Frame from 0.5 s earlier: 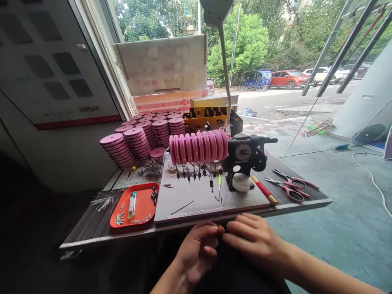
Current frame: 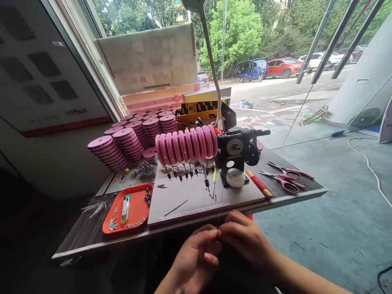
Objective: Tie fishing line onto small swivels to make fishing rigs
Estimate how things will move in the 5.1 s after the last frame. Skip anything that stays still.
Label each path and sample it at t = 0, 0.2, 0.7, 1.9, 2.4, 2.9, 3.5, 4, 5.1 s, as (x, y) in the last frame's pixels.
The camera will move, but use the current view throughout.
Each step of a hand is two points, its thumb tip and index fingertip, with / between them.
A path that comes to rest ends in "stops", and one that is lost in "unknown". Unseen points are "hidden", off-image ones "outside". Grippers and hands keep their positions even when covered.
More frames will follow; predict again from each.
thin fishing line: (220, 216) (222, 216) (219, 213) (219, 205) stops
left hand: (217, 232)/(213, 228) (221, 234)/(217, 236) (216, 234)/(216, 234) (215, 234)/(214, 234) (216, 227)/(214, 232) (212, 243)/(215, 234) (216, 232)/(215, 232) (220, 228)/(213, 232) (220, 219)/(219, 232)
right hand: (223, 233)/(221, 240) (225, 246)/(227, 252) (226, 226)/(235, 233) (224, 228)/(227, 235) (219, 224)/(223, 230) (217, 221)/(220, 230) (214, 225)/(214, 231) (216, 241)/(215, 242) (234, 199)/(231, 210)

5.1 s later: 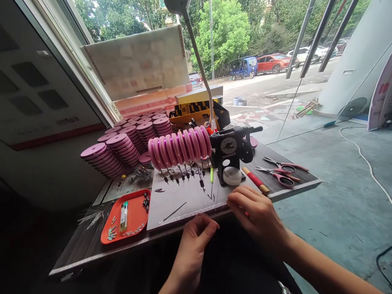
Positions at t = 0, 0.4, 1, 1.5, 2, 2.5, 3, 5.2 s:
thin metal needle: (175, 211) (175, 211) (185, 223) (195, 236) (198, 232) (179, 248) (191, 254) hidden
small metal swivel: (218, 227) (217, 227) (169, 238) hidden hidden hidden hidden hidden
thin fishing line: (216, 208) (215, 208) (189, 201) (184, 215) (185, 215) (187, 221) (189, 223) hidden
left hand: (218, 220)/(218, 233) (219, 220)/(217, 230) (172, 233)/(168, 245) (183, 233)/(185, 236) (183, 235)/(186, 235) (181, 241)/(181, 238) (191, 248)/(192, 248) unknown
right hand: (231, 199)/(229, 210) (231, 202)/(229, 212) (170, 234)/(171, 237) (205, 225)/(204, 227) (207, 222)/(206, 223) (197, 253)/(192, 257) (192, 235)/(189, 243) (217, 203)/(220, 203)

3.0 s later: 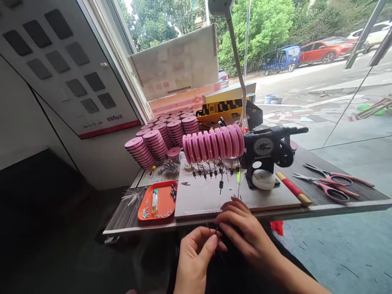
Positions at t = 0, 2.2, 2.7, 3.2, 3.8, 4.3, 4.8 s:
pink-handled pliers: (331, 175) (331, 175) (321, 190) (307, 211) (232, 232) (325, 169) (314, 177)
red and gold tube: (293, 189) (293, 189) (293, 189) (293, 189) (293, 189) (293, 189) (262, 194)
thin fishing line: (217, 212) hidden hidden (216, 225) (217, 218) hidden hidden
right hand: (219, 224)/(216, 231) (254, 195)/(258, 196) unknown

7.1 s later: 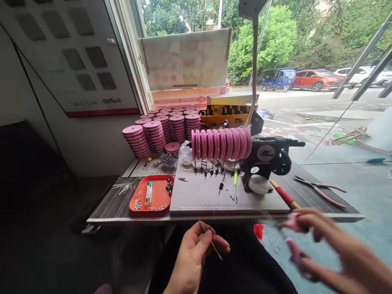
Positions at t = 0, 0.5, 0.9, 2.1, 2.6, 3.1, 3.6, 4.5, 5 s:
thin metal needle: (212, 243) (213, 250) (213, 252) hidden (194, 196) stops
pink-handled scissors: (271, 211) (237, 238) (238, 240) (309, 194) (311, 192) stops
thin fishing line: (205, 215) hidden hidden hidden (232, 202) (267, 219) (281, 221) (278, 222) (283, 220)
left hand: (214, 228)/(213, 235) (211, 230)/(211, 237) (210, 229)/(209, 237) (199, 232)/(202, 232) (220, 203)/(224, 198) (263, 224)/(260, 229) (261, 216)/(253, 220) (260, 216)/(251, 218) (260, 217)/(254, 221)

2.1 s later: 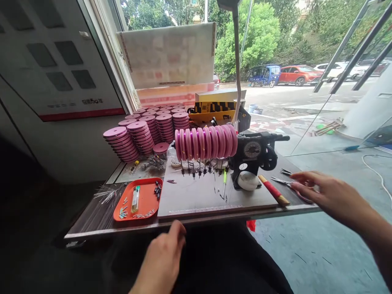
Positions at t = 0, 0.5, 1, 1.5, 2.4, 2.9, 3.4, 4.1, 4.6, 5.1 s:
thin fishing line: hidden (220, 204) (255, 219) (268, 220) (265, 221) (270, 219) hidden hidden hidden hidden
left hand: (187, 239)/(191, 239) (208, 206)/(212, 201) (250, 225)/(249, 229) (247, 218)/(241, 222) (247, 218)/(239, 220) (247, 218)/(242, 223) (244, 218)/(237, 224) (244, 217)/(238, 223) (235, 209)/(230, 217) (239, 209)/(232, 217)
right hand: (288, 184)/(286, 183) (230, 201)/(230, 210) (259, 235)/(255, 247) (275, 242)/(268, 253) (270, 238)/(262, 249) (281, 233)/(276, 245) (277, 230)/(276, 244) (279, 226)/(280, 242) (282, 217)/(286, 232) (270, 219)/(275, 235)

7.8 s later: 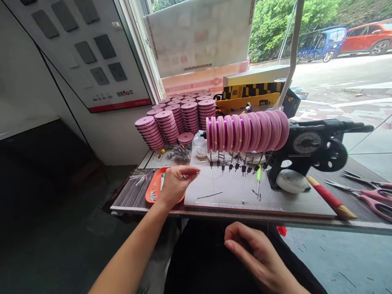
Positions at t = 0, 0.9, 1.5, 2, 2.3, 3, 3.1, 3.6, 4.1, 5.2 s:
small metal swivel: (198, 172) (218, 246) (219, 246) (220, 248) (222, 250) (234, 246) (233, 245) (225, 244) stops
left hand: (197, 173)/(201, 171) (220, 240)/(216, 243) (219, 238)/(216, 220) (221, 244)/(215, 219) (229, 253)/(226, 248) (235, 245)/(232, 244) (235, 244)/(233, 246) (228, 244)/(226, 243) stops
right hand: (224, 241)/(231, 253) (232, 242)/(233, 252) (230, 235)/(230, 244) (221, 247)/(223, 256) (221, 245)/(224, 256) (235, 229)/(235, 231) (235, 231)/(233, 231) (231, 240)/(230, 249) (251, 210)/(248, 214) (250, 195)/(244, 192)

